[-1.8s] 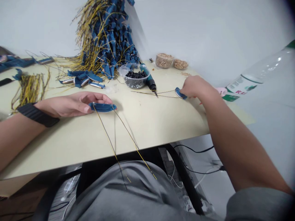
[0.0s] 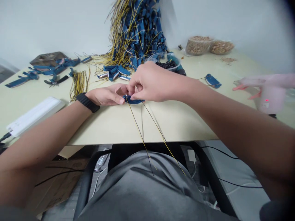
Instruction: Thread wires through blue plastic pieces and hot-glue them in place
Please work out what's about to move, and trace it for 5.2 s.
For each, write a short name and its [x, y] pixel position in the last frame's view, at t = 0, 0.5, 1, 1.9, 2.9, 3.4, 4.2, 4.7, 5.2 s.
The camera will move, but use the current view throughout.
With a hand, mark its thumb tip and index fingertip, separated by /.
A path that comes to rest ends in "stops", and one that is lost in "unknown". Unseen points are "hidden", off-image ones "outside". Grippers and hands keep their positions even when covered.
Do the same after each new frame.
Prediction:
blue plastic piece with wires: [134, 100] [104, 71] [123, 44] [151, 77] [133, 54] [183, 74] [212, 94] [213, 95] [214, 95]
left hand: [131, 105]/[141, 98] [84, 59]/[112, 63] [120, 34]/[132, 43] unknown
right hand: [137, 93]/[133, 101] [107, 67]/[99, 69] [129, 34]/[125, 38] [155, 76]/[159, 78] [145, 45]/[151, 50] [183, 69]/[194, 69] [216, 94]/[216, 95] [233, 103]/[220, 105] [228, 105]/[219, 107]

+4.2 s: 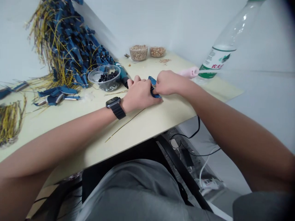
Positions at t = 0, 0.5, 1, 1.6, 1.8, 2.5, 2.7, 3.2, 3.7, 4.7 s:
blue plastic piece with wires: [155, 93] [158, 93] [158, 93] [158, 93] [158, 92] [163, 91] [163, 91] [162, 90] [161, 89] hidden
left hand: [161, 101]/[153, 93] [161, 102]/[155, 91] [162, 102]/[154, 92] [162, 102]/[155, 92] [162, 103]/[155, 92] [167, 101]/[160, 92] [166, 100]/[160, 91] [167, 100]/[160, 91] [166, 100]/[159, 91] [136, 100]/[139, 90]
right hand: [158, 92]/[158, 93] [170, 97]/[164, 100] [168, 98]/[164, 102] [164, 96]/[159, 91] [164, 95]/[157, 90] [173, 93]/[165, 90] [170, 92]/[163, 91] [169, 92]/[162, 91] [168, 91]/[162, 92] [141, 87]/[138, 88]

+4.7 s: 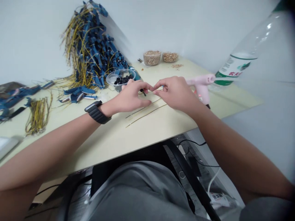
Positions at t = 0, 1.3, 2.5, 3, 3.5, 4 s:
left hand: [148, 103]/[152, 93] [105, 108]/[103, 108] [98, 103]/[98, 105] [94, 108]/[97, 109] [91, 111]/[98, 107] [101, 111]/[100, 107]
right hand: [154, 91]/[151, 92] [110, 98]/[107, 99] [105, 106]/[103, 108] [102, 110]/[104, 111] [97, 112]/[103, 112] [99, 106]/[113, 110]

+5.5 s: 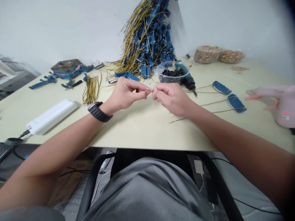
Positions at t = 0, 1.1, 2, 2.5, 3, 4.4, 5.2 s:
left hand: [153, 95]/[149, 94] [151, 94]/[152, 94] [154, 97]/[153, 99] [155, 94]/[152, 93] [155, 91]/[150, 91] [156, 94]/[149, 95] [153, 96]/[149, 98]
right hand: [152, 94]/[155, 101] [153, 93]/[158, 100] [153, 97]/[162, 100] [153, 92]/[158, 100] [153, 83]/[161, 95] [147, 94]/[155, 98] [146, 100]/[157, 99]

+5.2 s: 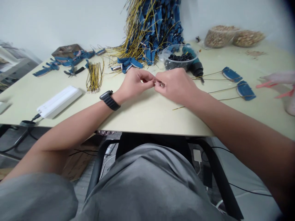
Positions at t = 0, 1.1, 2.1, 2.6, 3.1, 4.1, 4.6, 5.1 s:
left hand: [158, 82]/[153, 85] [162, 87]/[155, 88] [139, 61]/[135, 58] unknown
right hand: [150, 87]/[162, 86] [151, 91]/[160, 92] [169, 62]/[175, 69] [163, 68]/[163, 61] [168, 72]/[163, 65] [166, 75]/[161, 70] [163, 76]/[159, 71] [165, 77]/[157, 71]

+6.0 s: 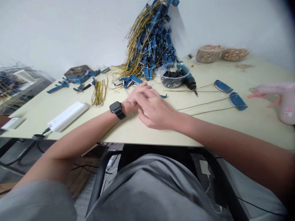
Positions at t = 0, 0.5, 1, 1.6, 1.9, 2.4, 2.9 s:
bare blue plastic piece: [163, 96] [163, 96] [158, 96] [154, 96] [154, 98] [155, 100] [155, 100]
thin yellow and black wire: hidden hidden hidden [135, 106] [134, 105] [141, 97] [149, 97]
right hand: [141, 108]/[128, 105] [138, 112]/[123, 107] [146, 101]/[132, 96] [153, 97]/[150, 96] [154, 99]/[151, 101] [155, 97]/[152, 91] [154, 93]/[152, 93]

